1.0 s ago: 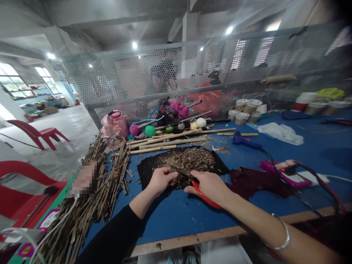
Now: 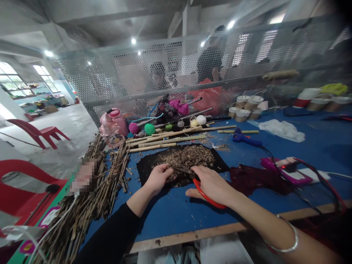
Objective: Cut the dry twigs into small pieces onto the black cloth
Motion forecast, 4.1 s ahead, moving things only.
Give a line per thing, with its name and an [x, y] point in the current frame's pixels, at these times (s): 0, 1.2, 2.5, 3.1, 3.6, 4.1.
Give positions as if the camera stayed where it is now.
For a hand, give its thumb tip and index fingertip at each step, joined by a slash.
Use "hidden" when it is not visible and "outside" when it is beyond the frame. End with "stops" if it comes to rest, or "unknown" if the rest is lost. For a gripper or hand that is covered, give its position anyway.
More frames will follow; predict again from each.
left hand: [178, 169]/[176, 170] [179, 169]/[177, 176] [173, 165]/[172, 165] [177, 169]/[173, 170] [179, 170]/[176, 173] [173, 164]/[170, 162]
right hand: [186, 194]/[191, 173] [184, 187]/[192, 178] [185, 187]/[189, 173] [183, 185]/[190, 176] [184, 180]/[194, 181] [182, 185]/[190, 173]

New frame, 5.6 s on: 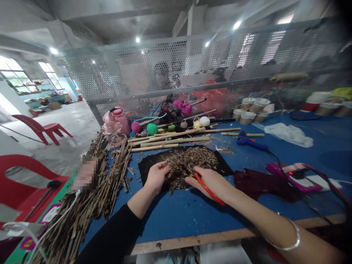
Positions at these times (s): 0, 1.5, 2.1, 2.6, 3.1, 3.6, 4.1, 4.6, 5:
red and yellow scissors: [196, 175] [195, 178] [192, 183] [192, 183] [196, 180] [192, 183] [191, 182] [195, 177] [190, 182]
short dry twig piece: [169, 166] [168, 167] [172, 171] [174, 171] [168, 164] [172, 169] [174, 169] [167, 164] [172, 169]
left hand: [175, 166]/[173, 165] [171, 167]/[169, 163] [177, 171]/[175, 170] [179, 171]/[172, 170] [169, 162]/[166, 162] [174, 165]/[171, 166] [177, 168]/[173, 166] [169, 163]/[166, 160] [175, 167]/[171, 165]
right hand: [187, 179]/[193, 178] [185, 182]/[191, 175] [181, 190]/[188, 177] [182, 184]/[193, 186] [186, 188]/[194, 179] [182, 187]/[189, 177] [181, 183]/[190, 182] [185, 182]/[191, 173] [179, 192]/[186, 173]

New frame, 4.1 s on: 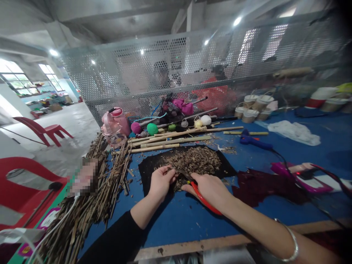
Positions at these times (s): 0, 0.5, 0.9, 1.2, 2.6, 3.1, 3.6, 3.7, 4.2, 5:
red and yellow scissors: [193, 184] [197, 178] [192, 184] [193, 184] [191, 181] [194, 180] [189, 183] [190, 183] [195, 175] [198, 184]
short dry twig piece: [175, 171] [168, 165] [173, 170] [176, 170] [175, 169] [171, 168] [173, 171] [174, 171] [172, 165] [174, 177]
left hand: [178, 169]/[174, 167] [170, 164]/[167, 161] [176, 168]/[172, 166] [179, 169]/[173, 169] [176, 168]/[171, 168] [173, 167]/[170, 166] [176, 168]/[174, 168] [177, 169]/[176, 169] [173, 168]/[174, 163] [176, 177]/[173, 181]
right hand: [183, 185]/[192, 183] [187, 184]/[193, 175] [180, 194]/[187, 174] [183, 186]/[190, 180] [181, 186]/[187, 176] [185, 181]/[192, 180] [178, 192]/[185, 173] [178, 191]/[184, 173] [186, 177]/[197, 189] [188, 187]/[192, 177]

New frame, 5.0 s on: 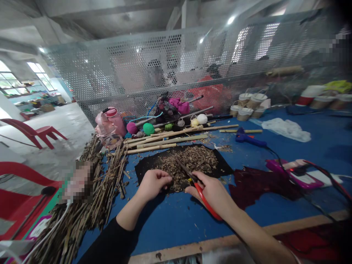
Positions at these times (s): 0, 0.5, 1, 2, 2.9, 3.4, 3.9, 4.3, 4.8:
red and yellow scissors: [195, 184] [189, 186] [192, 185] [193, 185] [188, 188] [189, 190] [186, 190] stops
short dry twig piece: [171, 177] [171, 174] [169, 172] [170, 170] [171, 174] stops
left hand: [173, 178]/[170, 181] [174, 173]/[172, 179] [169, 173]/[167, 171] [171, 168]/[170, 169] [173, 171]/[171, 174] [175, 172]/[172, 179] [174, 175]/[172, 180] [174, 175]/[172, 182] [174, 174]/[171, 183]
right hand: [185, 187]/[189, 177] [179, 195]/[185, 179] [183, 189]/[191, 185] [182, 193]/[187, 178] [177, 197]/[184, 178] [179, 196]/[185, 186] [175, 196]/[184, 187] [174, 195]/[182, 183] [175, 191]/[184, 190]

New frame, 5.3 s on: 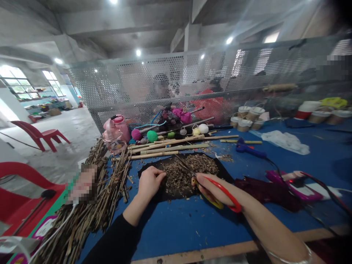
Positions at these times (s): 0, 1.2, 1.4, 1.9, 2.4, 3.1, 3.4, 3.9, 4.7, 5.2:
red and yellow scissors: [198, 181] [211, 179] [220, 150] [232, 147] [228, 153] [224, 154] [224, 154] [224, 152] [219, 159] [206, 165]
left hand: [164, 174]/[164, 175] [161, 168]/[158, 159] [166, 178]/[165, 178] [169, 192]/[171, 197] [202, 195]/[200, 190] [181, 169]/[180, 164] [179, 170]/[182, 170] [161, 164]/[162, 159] [145, 169]/[145, 165] [165, 178]/[159, 170]
right hand: [195, 177]/[198, 189] [217, 175]/[201, 186] [228, 144]/[210, 149] [234, 144]/[224, 146] [226, 146]/[219, 149] [222, 148]/[215, 150] [220, 148]/[214, 150] [216, 149]/[216, 149] [218, 157]/[221, 158] [199, 164]/[199, 156]

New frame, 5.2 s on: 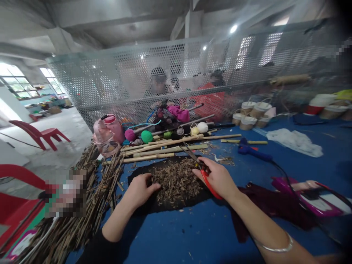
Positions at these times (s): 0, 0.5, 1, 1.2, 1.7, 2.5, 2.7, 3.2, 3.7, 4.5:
red and yellow scissors: [202, 171] [200, 170] [199, 172] [198, 171] [198, 172] [196, 171] [198, 167] [201, 167] [209, 200] [197, 206]
pile of chopped twig bits: [177, 180] [176, 181] [173, 182] [174, 180] [178, 178] [179, 179] [180, 178] [183, 178] stops
left hand: [157, 185]/[151, 174] [152, 177]/[156, 170] [140, 177]/[142, 172] [146, 173]/[151, 170] [176, 190]/[162, 179] [174, 191]/[174, 178] [174, 187]/[170, 172] [174, 183]/[163, 163] [172, 187]/[159, 170] [168, 184]/[168, 176]
right hand: [194, 170]/[195, 160] [192, 172]/[193, 161] [191, 173]/[192, 161] [190, 173]/[190, 161] [190, 173]/[191, 162] [190, 172]/[191, 163] [192, 168]/[194, 160] [194, 166]/[196, 159] [203, 184]/[201, 204] [185, 186]/[193, 216]

